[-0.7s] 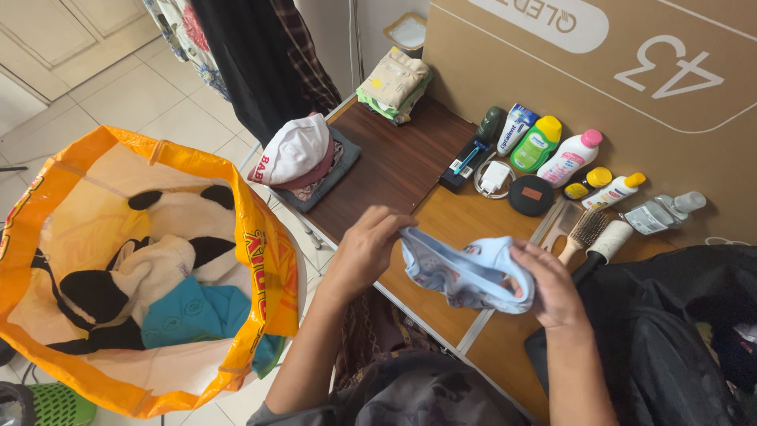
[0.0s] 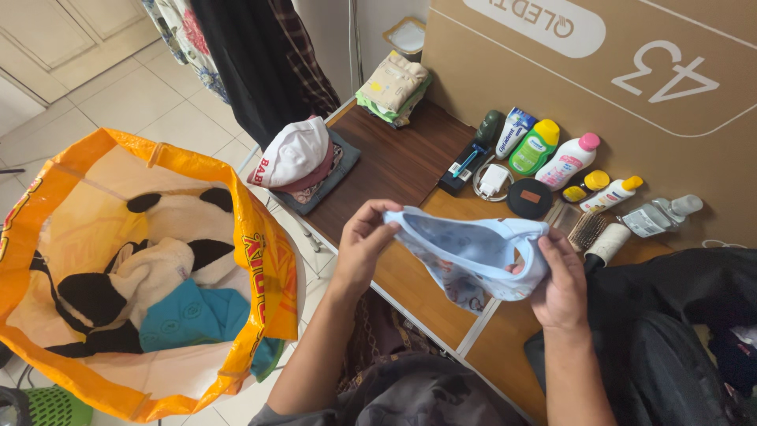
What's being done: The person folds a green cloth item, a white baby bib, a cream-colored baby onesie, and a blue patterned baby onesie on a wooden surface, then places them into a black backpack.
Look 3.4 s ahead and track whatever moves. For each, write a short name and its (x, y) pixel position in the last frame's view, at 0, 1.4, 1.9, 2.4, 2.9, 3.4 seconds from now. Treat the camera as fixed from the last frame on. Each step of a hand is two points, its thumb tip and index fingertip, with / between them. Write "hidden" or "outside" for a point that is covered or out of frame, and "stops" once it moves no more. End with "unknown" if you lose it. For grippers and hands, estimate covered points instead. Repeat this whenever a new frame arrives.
light blue patterned baby onesie: (467, 254) (427, 282) (458, 265) (487, 244) (476, 237) (430, 254)
left hand: (398, 221)/(401, 209) (452, 218)/(454, 201) (436, 271)/(442, 242) (390, 233)/(396, 223) (371, 208)/(370, 201) (375, 207)/(370, 204)
right hand: (546, 241)/(535, 229) (464, 245)/(485, 199) (511, 223)/(509, 213) (585, 213)/(585, 204) (600, 235)/(589, 212) (542, 239)/(541, 239)

